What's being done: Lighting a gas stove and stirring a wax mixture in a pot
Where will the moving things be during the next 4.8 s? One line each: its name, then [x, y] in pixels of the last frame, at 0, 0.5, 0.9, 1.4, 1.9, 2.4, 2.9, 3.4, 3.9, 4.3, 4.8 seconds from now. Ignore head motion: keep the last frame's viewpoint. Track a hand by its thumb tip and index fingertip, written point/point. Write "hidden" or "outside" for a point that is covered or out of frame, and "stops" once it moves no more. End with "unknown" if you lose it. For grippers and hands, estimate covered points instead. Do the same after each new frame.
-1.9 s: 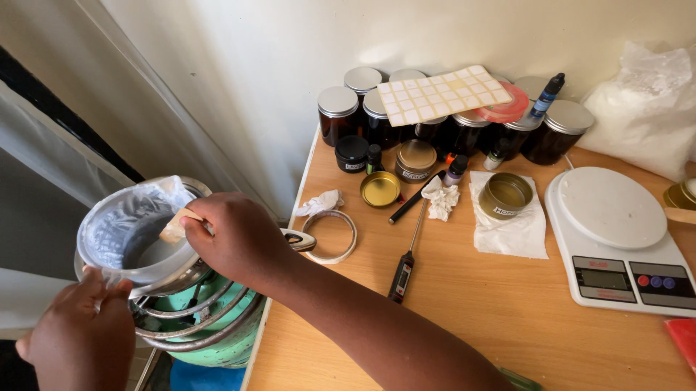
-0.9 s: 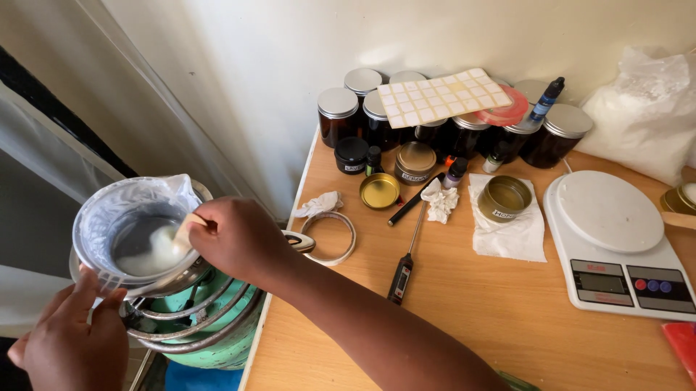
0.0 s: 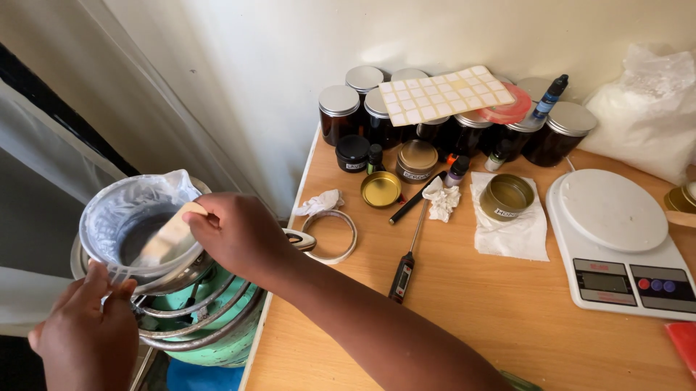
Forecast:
wooden stirring stick: [176, 230] [187, 229] [183, 233] [172, 236] [191, 224] [178, 235] [188, 226] [168, 234] [185, 238] [185, 236] [178, 235]
left hand: [121, 289]/[119, 296] [118, 288]/[105, 267] [115, 290]/[108, 267] [117, 291]/[110, 267] [113, 293]/[109, 263] [113, 292]/[108, 263] [116, 293]/[117, 273] [108, 300]/[126, 284] stops

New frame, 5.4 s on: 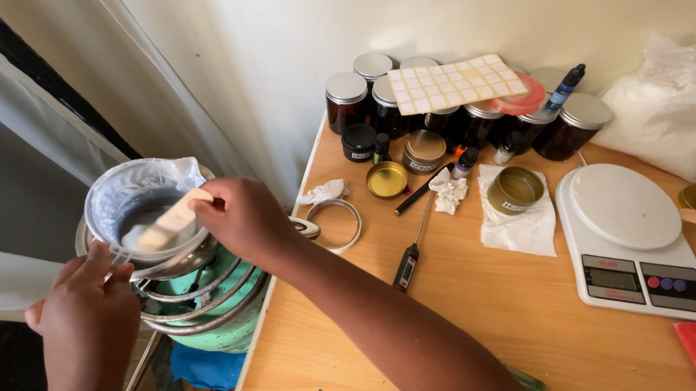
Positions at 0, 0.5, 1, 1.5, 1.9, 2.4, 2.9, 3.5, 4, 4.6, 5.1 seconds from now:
wooden stirring stick: [177, 217] [181, 203] [186, 220] [176, 217] [178, 218] [186, 216] [183, 220] [182, 218] [188, 207] [185, 206] [190, 213]
left hand: [113, 282]/[123, 264] [109, 290]/[126, 276] [114, 283]/[126, 261] [113, 283]/[124, 259] [116, 283]/[126, 257] [116, 280]/[126, 260] [116, 281]/[127, 269] [110, 283]/[121, 254] [111, 281]/[125, 262] [117, 279]/[109, 245] [128, 274]/[115, 247]
right hand: [198, 206]/[231, 214] [193, 203]/[230, 214] [202, 212]/[228, 224] [201, 208]/[228, 220] [201, 208]/[228, 220] [197, 207]/[231, 216] [201, 213]/[231, 217] [200, 207]/[230, 216] [199, 206]/[228, 217] [201, 205]/[228, 214] [211, 199]/[235, 209]

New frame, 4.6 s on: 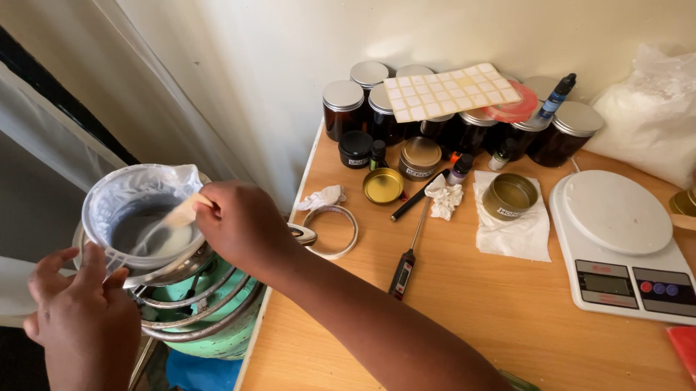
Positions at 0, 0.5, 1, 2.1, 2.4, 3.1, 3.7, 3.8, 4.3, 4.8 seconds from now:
wooden stirring stick: [185, 212] [190, 219] [187, 209] [177, 199] [186, 205] [189, 212] [183, 211] [181, 209] [196, 211] [189, 222]
left hand: [116, 285]/[109, 251] [127, 279]/[115, 253] [134, 277]/[115, 251] [98, 278]/[87, 258] [105, 283]/[100, 251] [118, 278]/[74, 234] [123, 267]/[90, 230] stops
right hand: [201, 211]/[227, 220] [211, 205]/[235, 215] [205, 212]/[230, 221] [197, 195]/[227, 206] [196, 207]/[214, 217] [200, 210]/[219, 222] [196, 210]/[206, 221] [196, 209]/[210, 221] [209, 205]/[232, 219] [208, 210]/[235, 220]

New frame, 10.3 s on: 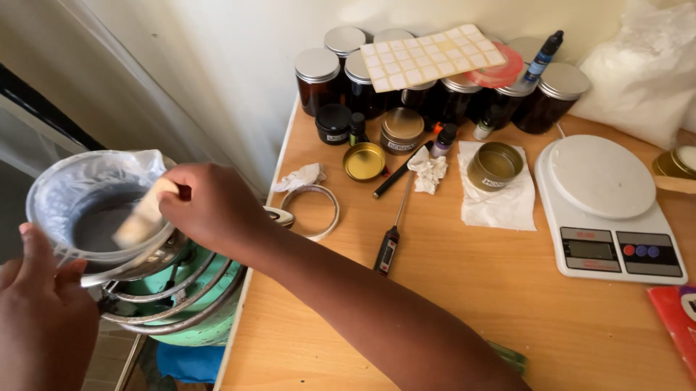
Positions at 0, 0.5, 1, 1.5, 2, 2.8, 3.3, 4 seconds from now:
translucent plastic measuring jug: [101, 210] [98, 210] [101, 207] [98, 207] [96, 210] [101, 206] [100, 206] [111, 198]
wooden stirring stick: [147, 212] [158, 195] [160, 206] [150, 213] [156, 208] [159, 207] [155, 199] [159, 195]
left hand: [71, 266]/[28, 223] [69, 268]/[26, 224] [68, 266]/[38, 228] [71, 260]/[37, 231] [83, 251]/[40, 241] [134, 270]/[56, 253] [147, 253]/[97, 257] [141, 256]/[100, 248]
right hand: [177, 200]/[199, 202] [177, 199]/[201, 202] [173, 198]/[200, 204] [174, 198]/[199, 202] [174, 203]/[196, 211] [174, 203]/[198, 207] [169, 197]/[176, 208] [182, 199]/[202, 206]

